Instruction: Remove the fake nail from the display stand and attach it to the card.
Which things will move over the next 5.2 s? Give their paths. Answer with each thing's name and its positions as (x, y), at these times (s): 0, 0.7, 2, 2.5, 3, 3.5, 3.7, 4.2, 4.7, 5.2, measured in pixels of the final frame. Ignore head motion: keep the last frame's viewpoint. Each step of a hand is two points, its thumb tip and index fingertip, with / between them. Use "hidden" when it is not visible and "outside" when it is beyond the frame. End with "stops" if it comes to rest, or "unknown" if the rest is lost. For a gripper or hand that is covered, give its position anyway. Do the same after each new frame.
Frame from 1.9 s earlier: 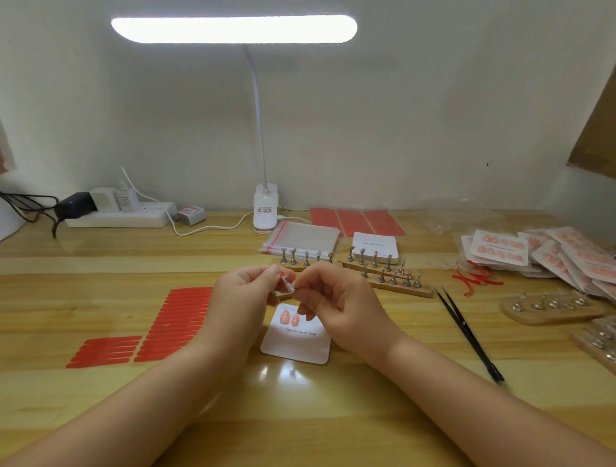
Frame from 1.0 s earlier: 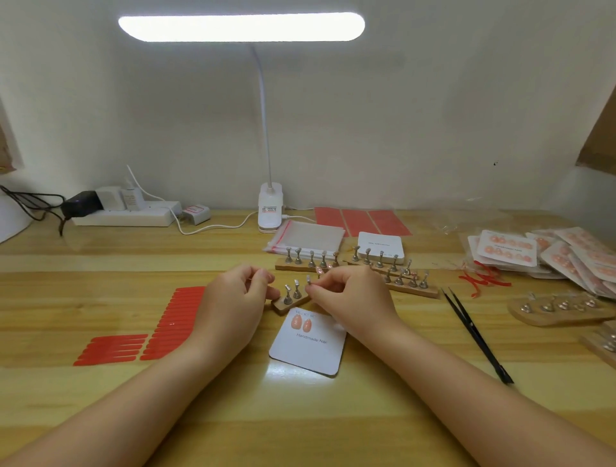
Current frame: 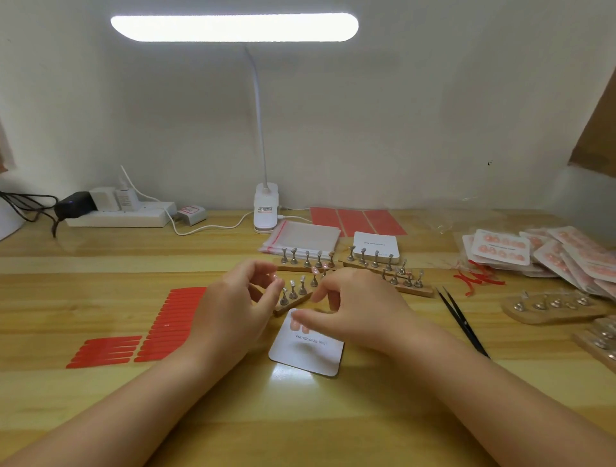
white nail display card: (307, 344) (312, 341) (323, 245) (333, 227) (334, 232) (327, 234) (328, 230) (324, 238) (332, 233) (324, 250)
pink fake nail: hidden hidden (272, 213) (323, 192) (326, 200) (328, 207) (329, 211) (322, 220) (334, 213) (327, 233)
left hand: (281, 282)/(280, 270) (287, 288)/(287, 272) (272, 218)/(269, 196) (327, 198)/(326, 169) (326, 218)/(330, 189) (317, 224)/(324, 195) (308, 213)/(301, 183) (314, 218)/(309, 215) (300, 197)/(295, 174) (300, 221)/(302, 210)
right hand: (290, 311)/(309, 298) (305, 374)/(310, 307) (304, 231)/(308, 220) (342, 211)/(330, 207) (348, 205)/(338, 209) (344, 211)/(318, 214) (345, 209)/(339, 215) (338, 214)/(322, 223) (331, 211)/(321, 215) (329, 225)/(315, 238)

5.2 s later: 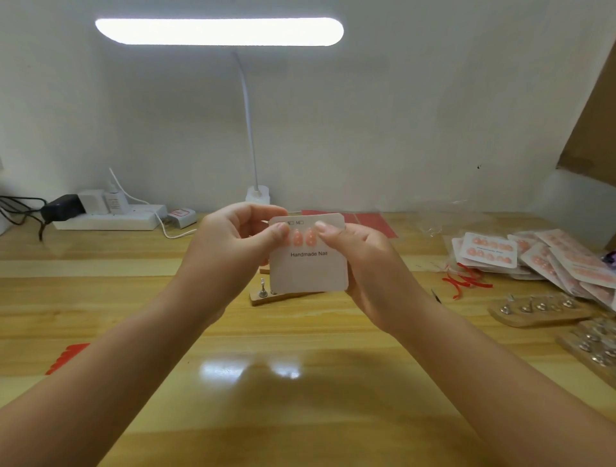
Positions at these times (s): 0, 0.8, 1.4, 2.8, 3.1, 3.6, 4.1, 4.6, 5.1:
white nail display card: (308, 253) (307, 337) (309, 344) stops
pink fake nail: (311, 237) (306, 322) (305, 329) stops
pink fake nail: (304, 272) (304, 272) (304, 272) (304, 276) (303, 279) (274, 252) hidden hidden hidden
metal nail holder peg: (303, 282) (303, 282) (303, 282) (308, 282) (306, 284) (304, 284) (310, 279) (312, 281) (314, 310)
left hand: (285, 225)/(287, 213) (294, 308)/(283, 304) (285, 296)/(283, 267) (309, 284)/(300, 276) (300, 277)/(299, 278) (269, 249)/(288, 259) (258, 255)/(275, 260) (266, 258)/(282, 264) (267, 260)/(282, 264)
right hand: (313, 228)/(300, 241) (342, 241)/(338, 255) (321, 285)/(315, 289) (308, 284)/(306, 282) (308, 284)/(306, 282) (307, 285)/(305, 286) (309, 281)/(311, 288) (312, 278)/(313, 289) (322, 286)/(323, 294)

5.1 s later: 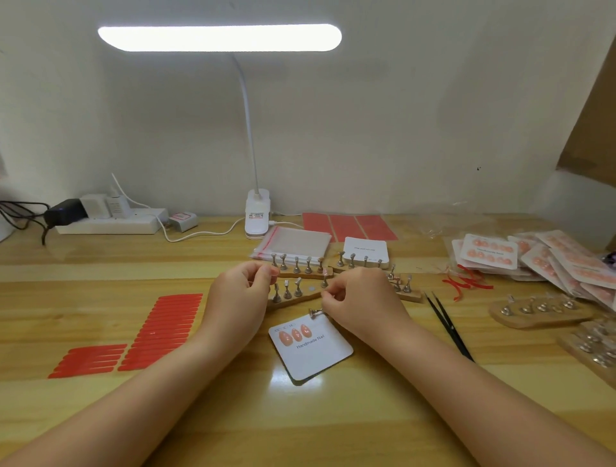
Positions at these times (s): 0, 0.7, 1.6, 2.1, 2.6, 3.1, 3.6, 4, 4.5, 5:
white nail display card: (310, 347) (317, 322) (305, 334) (299, 328) (292, 287) (290, 260) (286, 256) (289, 247) (294, 244) (306, 256)
pink fake nail: (306, 331) (313, 313) (303, 320) (299, 314) (294, 276) hidden hidden hidden (298, 231) (308, 238)
pink fake nail: hidden hidden hidden hidden (267, 246) (289, 235) (290, 237) (299, 234) (309, 230) (319, 237)
metal nail holder peg: (315, 313) hidden (318, 279) hidden hidden hidden hidden hidden hidden hidden
left hand: (267, 263)/(282, 267) (276, 264)/(283, 271) (291, 285)/(297, 301) (283, 279)/(292, 292) (259, 242)/(276, 248) (280, 238)/(283, 226) (286, 238)/(287, 226) (288, 245)/(295, 208) (274, 221)/(274, 206) (284, 229)/(284, 214)
right hand: (323, 288)/(323, 297) (310, 302)/(315, 302) (315, 280)/(311, 270) (310, 282)/(318, 289) (309, 282)/(301, 285) (301, 254)/(294, 261) (296, 248)/(283, 258) (305, 240)/(291, 251) (312, 234)/(302, 247) (313, 233)/(302, 243)

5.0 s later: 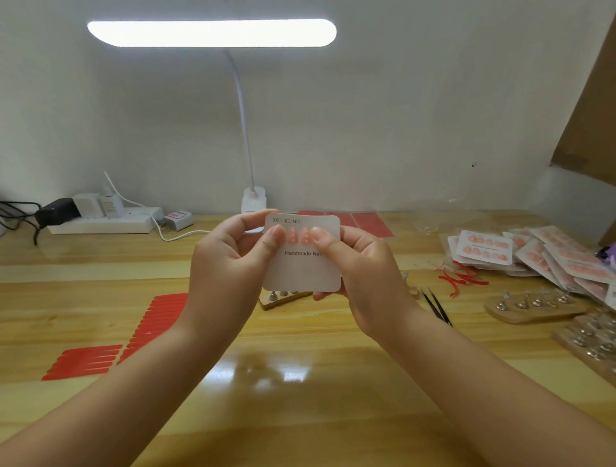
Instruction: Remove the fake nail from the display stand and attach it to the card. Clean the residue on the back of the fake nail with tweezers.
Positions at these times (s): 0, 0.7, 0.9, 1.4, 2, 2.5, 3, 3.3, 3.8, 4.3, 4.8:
white nail display card: (302, 253) (306, 255) (307, 256) (301, 240) (277, 228) (303, 330) (312, 332) stops
pink fake nail: (304, 235) (309, 238) (310, 240) (301, 225) (280, 212) (303, 314) stops
pink fake nail: (316, 234) (322, 237) (319, 233) (313, 222) (292, 210) (311, 312) stops
pink fake nail: hidden hidden hidden hidden (321, 271) (321, 271) (321, 274) (324, 267) (302, 269) (297, 264) (293, 258)
left hand: (280, 226)/(280, 211) (284, 230)/(282, 215) (285, 232)/(284, 219) (270, 221)/(268, 211) (254, 206)/(251, 194) (297, 305)/(293, 300) (295, 304)/(282, 310) (285, 289)/(278, 298) (306, 272)/(304, 260) (295, 259)/(294, 268) (287, 250)/(281, 259)
right hand: (310, 230)/(298, 240) (320, 223)/(304, 243) (313, 233)/(303, 244) (369, 199)/(331, 224) (345, 258)/(342, 264) (325, 275)/(323, 282) (317, 274)/(322, 282) (325, 270)/(324, 272) (303, 275)/(300, 267) (301, 274)/(297, 269) (301, 265)/(291, 268)

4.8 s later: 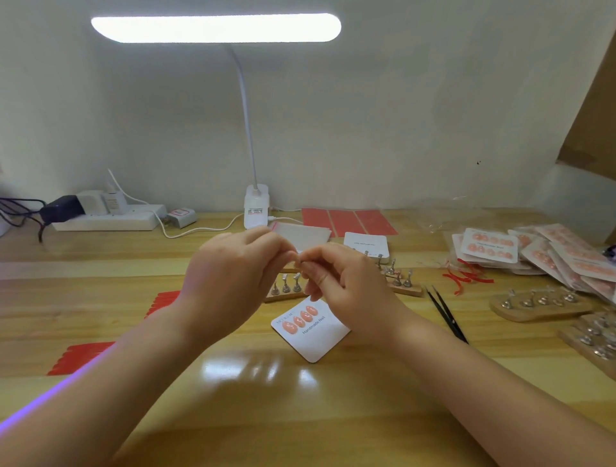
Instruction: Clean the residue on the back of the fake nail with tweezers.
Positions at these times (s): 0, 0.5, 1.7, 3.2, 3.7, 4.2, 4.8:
pink fake nail: (296, 255) (293, 250) (292, 235) (295, 233) (291, 243) (306, 229) (294, 230)
metal nail holder peg: hidden (300, 258) (299, 243) hidden hidden hidden (302, 244)
left hand: (291, 247)/(285, 256) (288, 237)/(294, 252) (285, 216)/(291, 241) (295, 227)/(296, 240) (292, 244)/(294, 253) (304, 228)/(311, 228) (291, 227)/(298, 241)
right hand: (304, 262)/(294, 265) (305, 260)/(296, 265) (299, 248)/(297, 248) (298, 245)/(295, 251) (295, 253)/(287, 242) (303, 240)/(306, 249) (300, 250)/(302, 244)

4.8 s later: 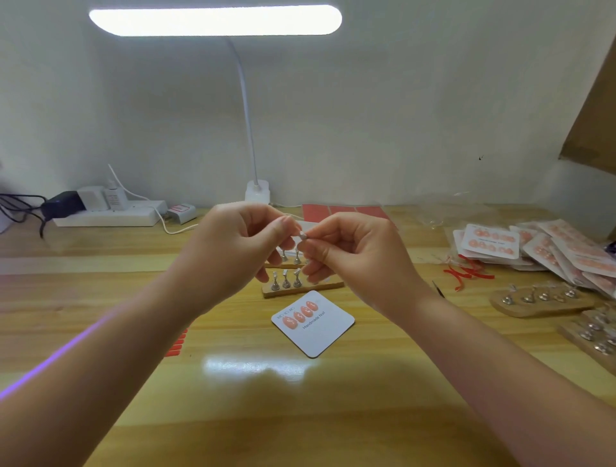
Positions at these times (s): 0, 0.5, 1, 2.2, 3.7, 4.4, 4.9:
pink fake nail: (295, 224) (294, 224) (293, 227) (243, 204) (293, 232) (303, 241) hidden
metal nail holder peg: (302, 239) (302, 237) (303, 237) (333, 220) (329, 272) hidden hidden
left hand: (291, 222)/(298, 236) (285, 218)/(296, 234) (288, 220)/(296, 235) (238, 199)/(248, 208) (291, 235)/(302, 241) (304, 240)/(308, 236) (338, 280)/(352, 269)
right hand: (301, 245)/(302, 239) (301, 246)/(303, 243) (302, 248)/(304, 248) (327, 229)/(327, 230) (324, 272)/(328, 274) (306, 243)/(303, 248) (367, 214)/(367, 216)

